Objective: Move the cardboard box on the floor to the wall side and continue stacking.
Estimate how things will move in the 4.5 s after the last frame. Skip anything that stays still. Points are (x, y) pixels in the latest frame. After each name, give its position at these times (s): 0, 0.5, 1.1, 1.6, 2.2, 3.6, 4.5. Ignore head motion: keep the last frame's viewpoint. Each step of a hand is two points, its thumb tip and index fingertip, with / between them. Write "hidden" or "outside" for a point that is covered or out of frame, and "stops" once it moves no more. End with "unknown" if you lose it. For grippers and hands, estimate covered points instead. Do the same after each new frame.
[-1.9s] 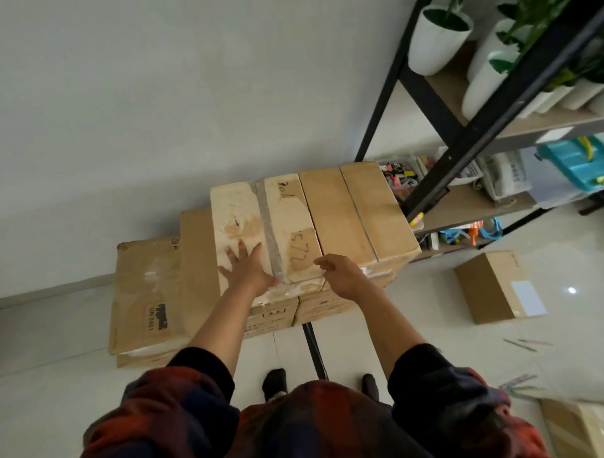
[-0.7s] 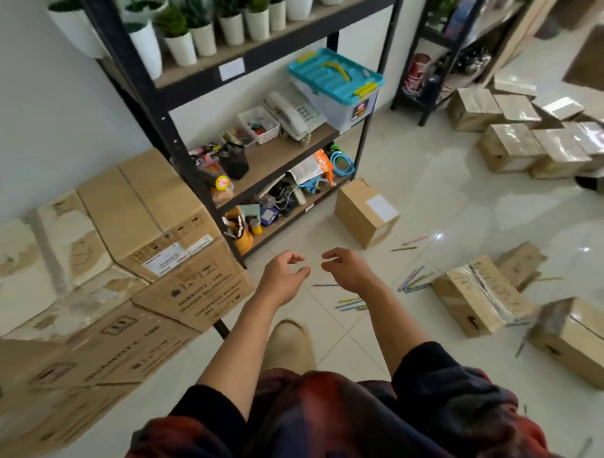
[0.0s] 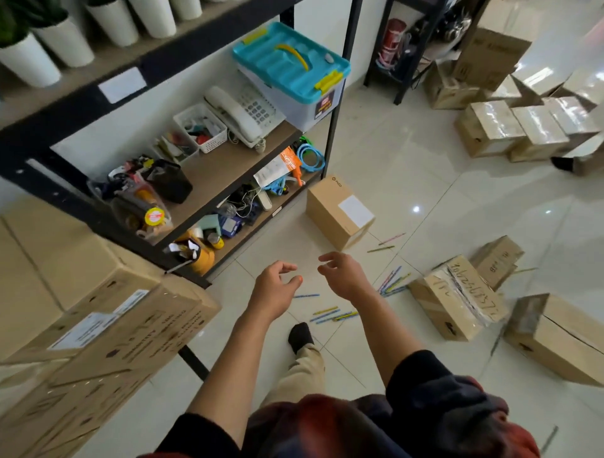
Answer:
brown PICO cardboard box with white labels: (340, 212) (340, 212) (340, 212) (340, 212) (338, 213) (309, 234) (311, 237)
left hand: (300, 274)/(296, 266) (327, 225)/(325, 220) (346, 251)/(342, 246) (334, 228)/(329, 217) (337, 227)/(329, 215) (312, 236)/(307, 238) (315, 243)/(292, 227)
right hand: (322, 266)/(321, 259) (351, 229)/(349, 226) (361, 248)/(359, 244) (350, 228)/(352, 222) (348, 229)/(365, 212) (333, 242)/(340, 229) (317, 240)/(322, 221)

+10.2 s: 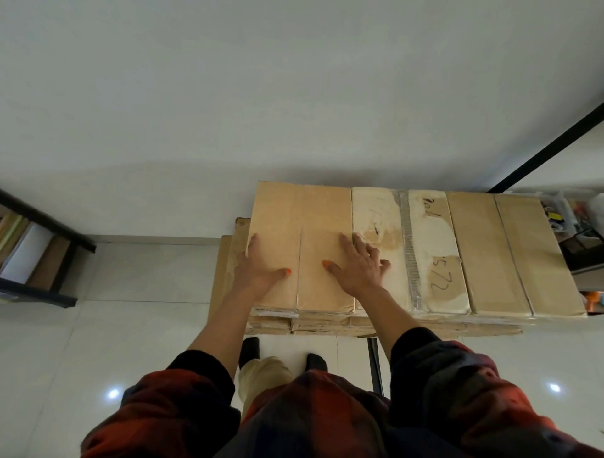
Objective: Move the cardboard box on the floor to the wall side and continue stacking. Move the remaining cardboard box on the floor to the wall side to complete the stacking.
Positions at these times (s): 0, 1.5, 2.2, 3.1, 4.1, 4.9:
left hand: (291, 271)/(253, 235) (290, 263)/(242, 236) (321, 272)/(282, 236) (322, 439)/(303, 374) outside outside
right hand: (326, 260)/(343, 234) (329, 269)/(343, 247) (346, 277)/(367, 257) (380, 454)/(414, 433) outside outside

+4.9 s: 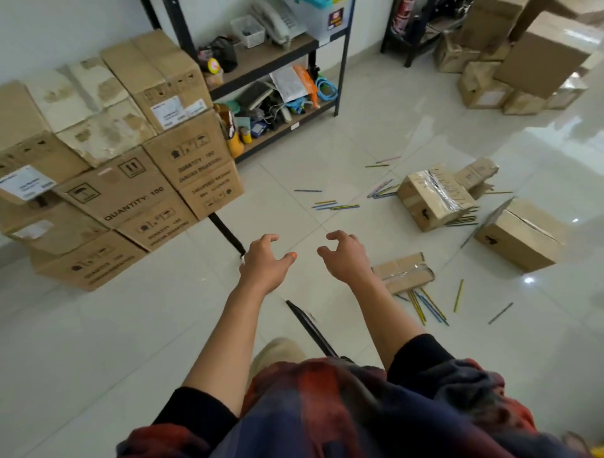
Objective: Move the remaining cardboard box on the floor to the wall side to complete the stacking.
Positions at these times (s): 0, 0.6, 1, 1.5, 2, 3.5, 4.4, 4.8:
left hand: (295, 252)/(278, 238) (399, 232)/(380, 219) (443, 200)/(423, 192) (485, 168)/(463, 163) (553, 163)/(524, 161) (462, 184)/(444, 178) (434, 177)/(408, 171) (436, 176)/(410, 172)
right hand: (320, 247)/(328, 236) (420, 227)/(423, 220) (459, 200)/(460, 197) (499, 173)/(495, 172) (560, 156)/(551, 156) (462, 173)/(460, 169) (439, 172)/(447, 162) (446, 173)/(448, 179)

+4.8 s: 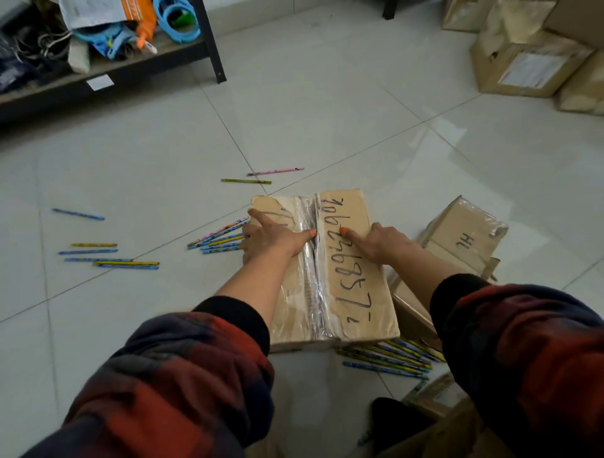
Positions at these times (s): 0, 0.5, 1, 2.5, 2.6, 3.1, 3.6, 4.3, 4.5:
taped cardboard box with handwritten long number: (323, 267) (342, 264) (362, 253) hidden hidden hidden hidden hidden hidden
left hand: (314, 231)/(246, 208) (327, 219)/(267, 201) (369, 211)/(323, 186) unknown
right hand: (336, 226)/(370, 237) (356, 229)/(385, 233) (385, 223)/(402, 234) unknown

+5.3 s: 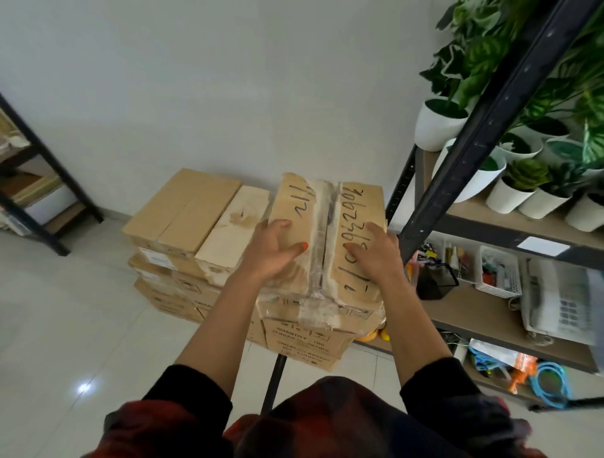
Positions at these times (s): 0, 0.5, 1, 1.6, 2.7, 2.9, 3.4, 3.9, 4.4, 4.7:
taped cardboard box with handwritten long number: (323, 250) (330, 241) (339, 229) (345, 223) (342, 231) stops
left hand: (307, 243)/(290, 222) (318, 241)/(301, 217) (314, 231)/(303, 212) (322, 229)/(313, 211) (294, 294)/(291, 268) (260, 343)/(262, 313) outside/(251, 440) outside outside outside
right hand: (350, 242)/(370, 220) (347, 245)/(361, 227) (327, 269)/(344, 233) (337, 254)/(353, 222) (321, 295)/(337, 275) (290, 350)/(313, 325) outside outside outside outside

